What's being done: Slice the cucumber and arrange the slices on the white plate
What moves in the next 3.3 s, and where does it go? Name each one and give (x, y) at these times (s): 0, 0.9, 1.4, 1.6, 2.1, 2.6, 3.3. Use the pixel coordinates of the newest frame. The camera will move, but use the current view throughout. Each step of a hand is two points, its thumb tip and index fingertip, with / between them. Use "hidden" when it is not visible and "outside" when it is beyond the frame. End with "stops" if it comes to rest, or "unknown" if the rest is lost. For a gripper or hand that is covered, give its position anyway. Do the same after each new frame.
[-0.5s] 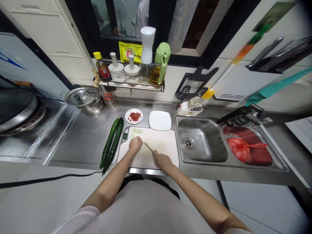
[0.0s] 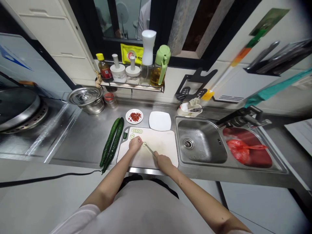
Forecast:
kitchen knife: (151, 150) (165, 149) (162, 148) stops
small cucumber slice: (144, 144) (144, 143) (145, 144) (143, 143) (130, 137) (131, 137) hidden
left hand: (142, 142)/(141, 142) (144, 143)/(144, 141) (144, 144)/(145, 143) (142, 142)/(142, 142) (131, 138)/(131, 138) (131, 138)/(131, 137) (141, 132)/(141, 129)
right hand: (160, 159)/(156, 155) (169, 156)/(167, 152) (166, 155)/(165, 153) stops

